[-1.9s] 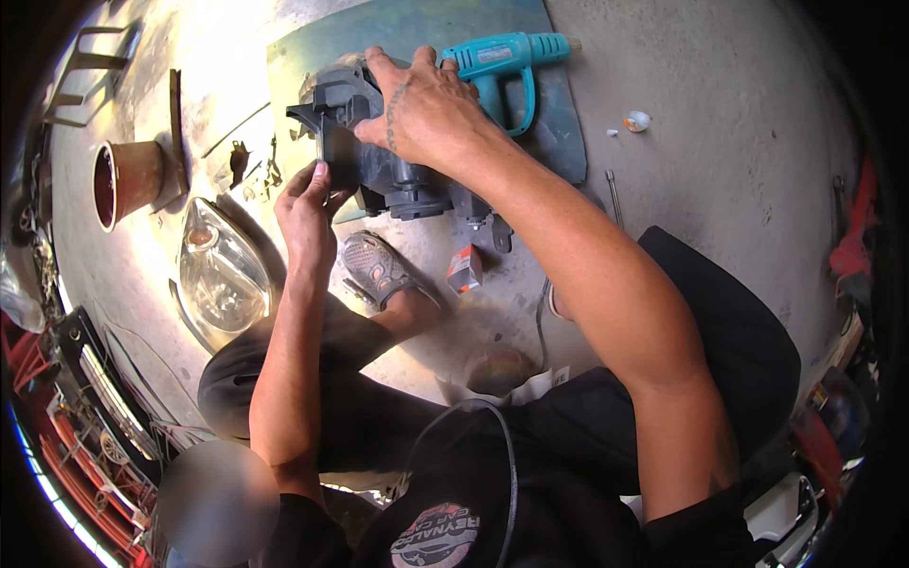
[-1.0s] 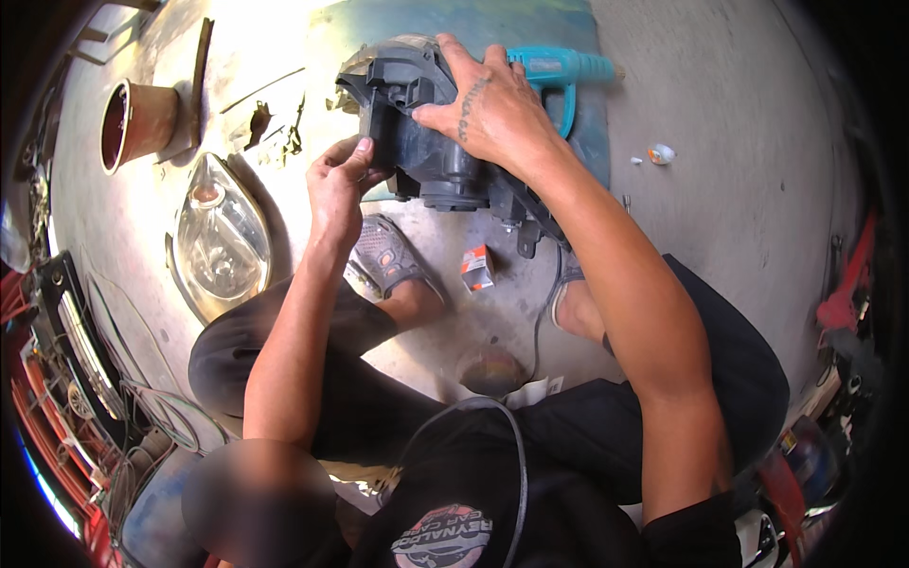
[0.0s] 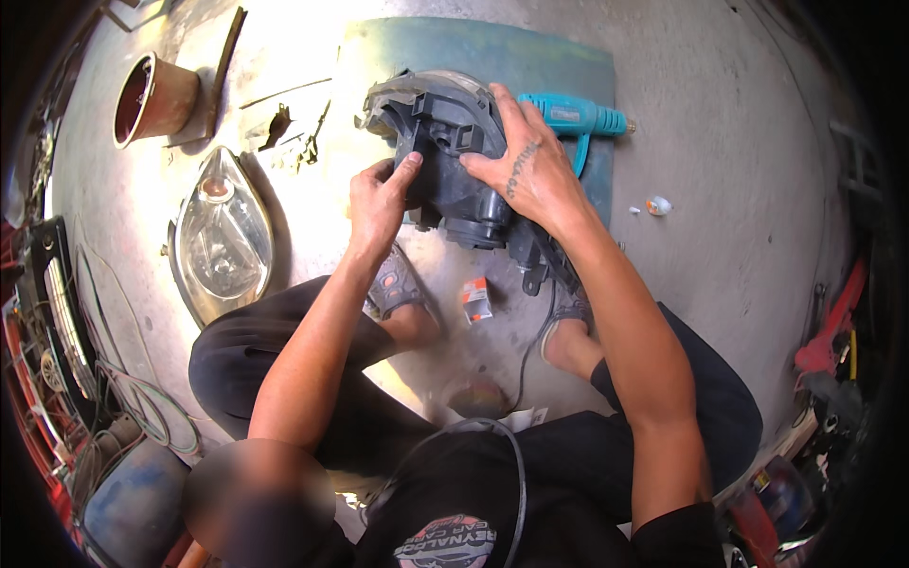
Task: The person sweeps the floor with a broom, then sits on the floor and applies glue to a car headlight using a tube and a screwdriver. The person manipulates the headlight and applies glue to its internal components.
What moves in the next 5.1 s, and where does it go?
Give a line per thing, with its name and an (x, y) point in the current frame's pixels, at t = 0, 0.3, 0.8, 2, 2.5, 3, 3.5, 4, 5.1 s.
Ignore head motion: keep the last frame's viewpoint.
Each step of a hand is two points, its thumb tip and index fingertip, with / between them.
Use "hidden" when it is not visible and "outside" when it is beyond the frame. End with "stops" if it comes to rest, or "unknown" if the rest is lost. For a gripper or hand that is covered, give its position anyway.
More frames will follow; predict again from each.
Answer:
car headlight with black housing: (454, 165) (458, 164) (459, 193) (490, 158) (544, 154) (488, 238) (626, 174) (621, 182) (677, 234)
left hand: (416, 157)/(414, 176) (427, 158)/(425, 176) (394, 192)/(397, 190) (304, 217)/(352, 187) (348, 196)/(392, 157) (443, 220)/(542, 190) (337, 174)/(403, 117) (269, 223)/(370, 144) (565, 493)/(578, 467)
right hand: (470, 160)/(504, 89) (482, 164)/(516, 94) (540, 178)/(527, 171) (662, 283)/(678, 191) (672, 471)/(805, 331) unknown

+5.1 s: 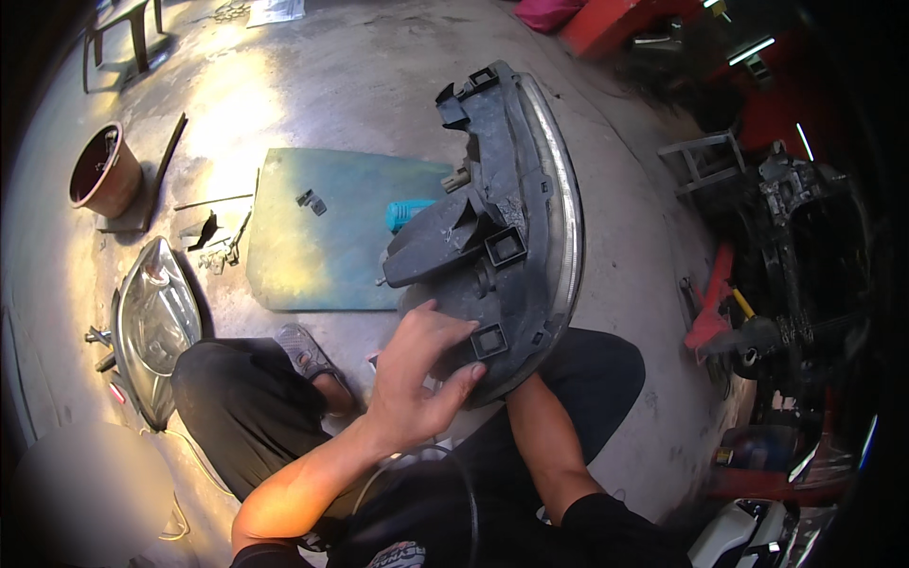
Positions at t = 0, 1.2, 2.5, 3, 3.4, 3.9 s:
car headlight with black housing: (493, 241) (439, 273) (440, 276) (468, 285) (467, 279) (442, 292)
left hand: (478, 372)/(469, 329) (465, 354)/(445, 282) (531, 420)/(546, 376) (341, 262)/(318, 237) (370, 246)/(338, 225) (337, 245)/(350, 236)
right hand: (482, 291)/(464, 285) (470, 317)/(454, 311) (462, 349)/(448, 344) (442, 294)/(429, 290) (453, 311)/(439, 307) (456, 336)/(442, 331)

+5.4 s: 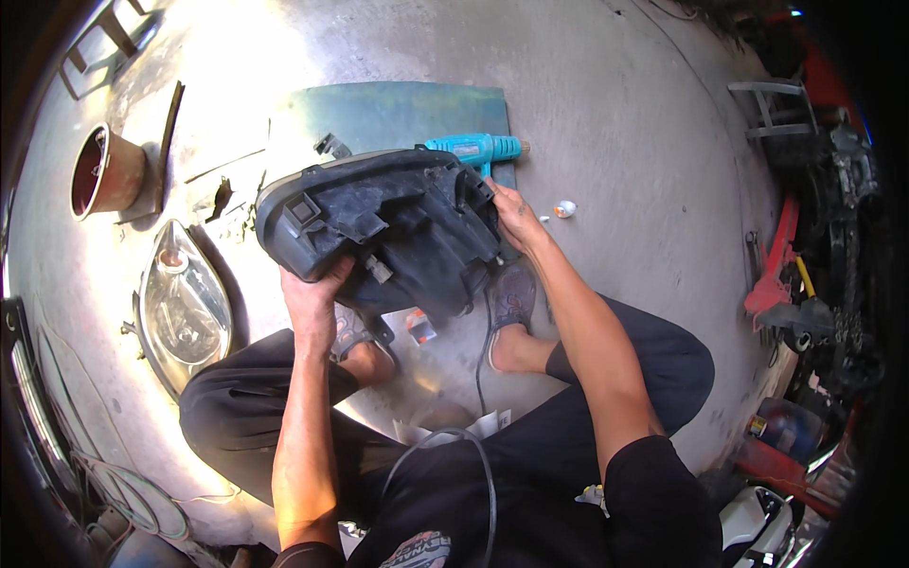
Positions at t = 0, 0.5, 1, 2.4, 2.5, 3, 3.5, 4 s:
left hand: (349, 258)/(318, 230) (352, 270)/(335, 239) (359, 275)/(342, 241) (344, 282)/(333, 248) (343, 284)/(332, 250) (330, 279)/(323, 252) (329, 271)/(323, 242) (337, 269)/(333, 241)
right hand: (485, 180)/(465, 186) (486, 196)/(473, 194) (495, 229)/(490, 213) (452, 277)/(437, 230) (450, 281)/(434, 231) (488, 238)/(484, 209) (483, 229)/(483, 206) (482, 230)/(484, 207)

